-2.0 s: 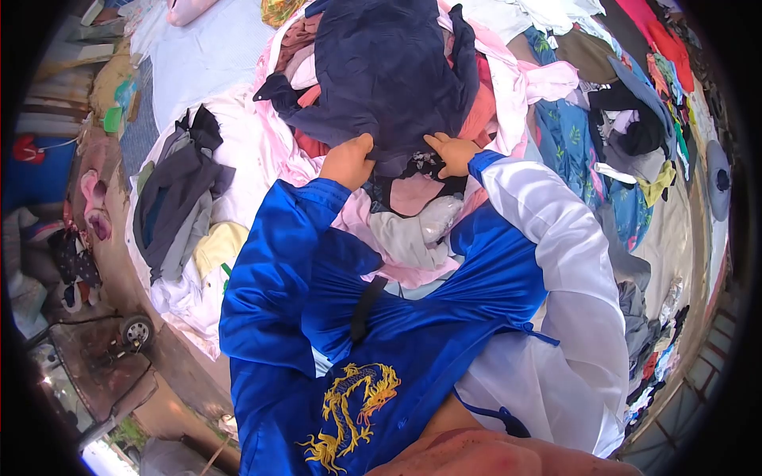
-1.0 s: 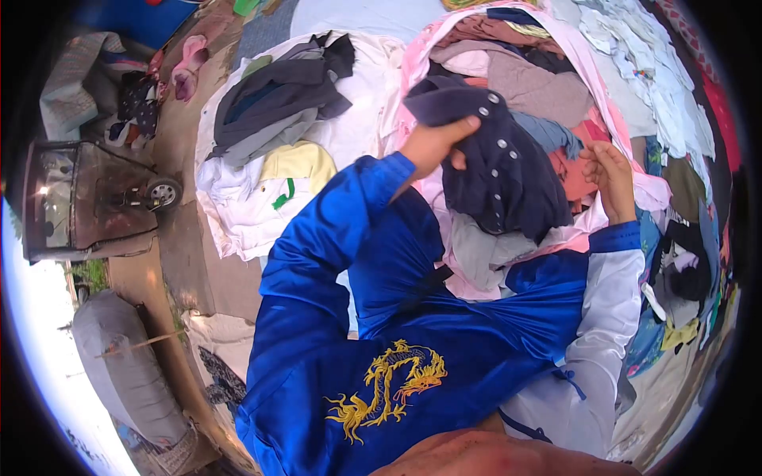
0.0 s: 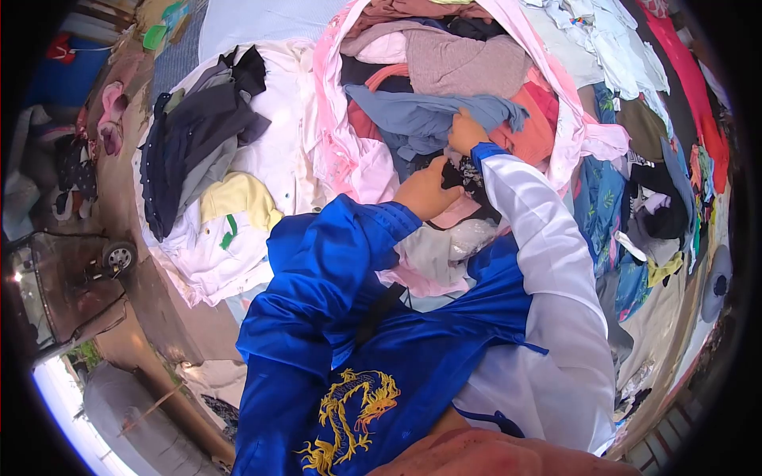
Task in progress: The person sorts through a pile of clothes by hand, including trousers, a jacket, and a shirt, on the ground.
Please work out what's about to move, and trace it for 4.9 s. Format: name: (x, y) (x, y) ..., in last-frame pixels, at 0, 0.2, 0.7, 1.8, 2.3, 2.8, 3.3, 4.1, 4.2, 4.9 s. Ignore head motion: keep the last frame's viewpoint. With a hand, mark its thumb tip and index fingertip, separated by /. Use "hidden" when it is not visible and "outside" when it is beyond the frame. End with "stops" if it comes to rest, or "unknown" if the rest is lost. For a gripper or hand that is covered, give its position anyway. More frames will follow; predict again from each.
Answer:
blue-grey collared shirt: (423, 117) (418, 118) (464, 190) (488, 155) (483, 129) (577, 147) (474, 114) (432, 244) (396, 237) (195, 438)
left hand: (454, 188)/(437, 161) (395, 125)/(389, 139) (449, 132)/(462, 121) (484, 149)/(481, 139) (412, 73)/(410, 76) unknown
right hand: (451, 133)/(456, 124) (439, 141)/(444, 123) (515, 163)/(510, 156) (507, 141)/(508, 129) (571, 110)/(567, 105) unknown

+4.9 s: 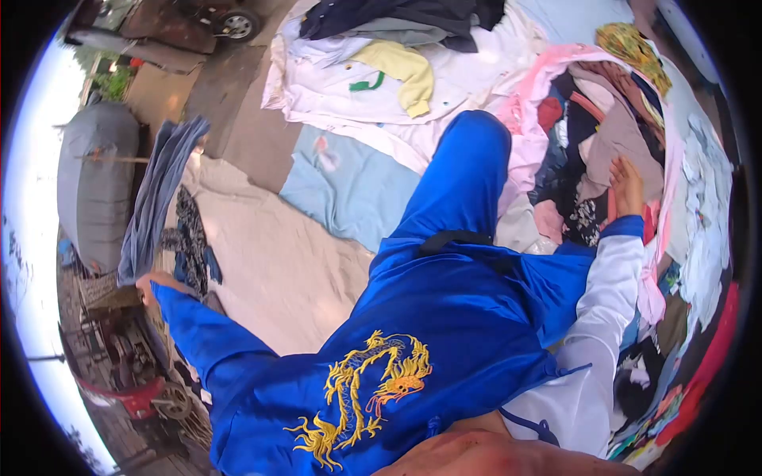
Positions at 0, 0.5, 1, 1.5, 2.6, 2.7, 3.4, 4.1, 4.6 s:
mauve knit garment: (619, 149) (619, 149) (618, 160) (642, 157) (696, 366) hidden hidden hidden hidden
coral ribbed garment: (627, 230) (627, 230) (627, 230) (627, 230) (627, 230) (627, 230) (633, 169) (578, 235) (693, 381)
left hand: (139, 246)/(136, 246) (527, 65)/(531, 62) (624, 181)/(625, 176) (613, 176)/(631, 143) (653, 187)/(657, 179) (653, 182)/(655, 175) (628, 186)/(627, 172) (648, 236)/(654, 241) (579, 243)/(591, 240)
right hand: (623, 159)/(618, 156) (600, 189)/(598, 190) (623, 181)/(622, 182) (644, 172)/(641, 169) unknown

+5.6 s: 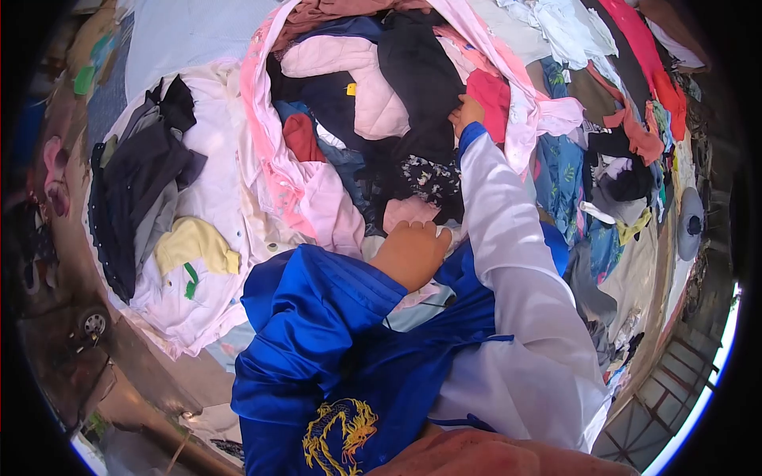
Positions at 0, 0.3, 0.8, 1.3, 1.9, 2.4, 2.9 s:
black garment: (419, 83) (448, 97) (523, 191) outside hidden (530, 388) hidden
left hand: (435, 263)/(442, 237) (438, 260)/(446, 232) (426, 182)/(409, 150) (413, 131)/(451, 131) (440, 128)/(457, 111) (475, 246)/(442, 103) (446, 199)/(439, 172)
right hand: (459, 95)/(457, 96) (485, 112)/(477, 111) (466, 60)/(452, 58) unknown

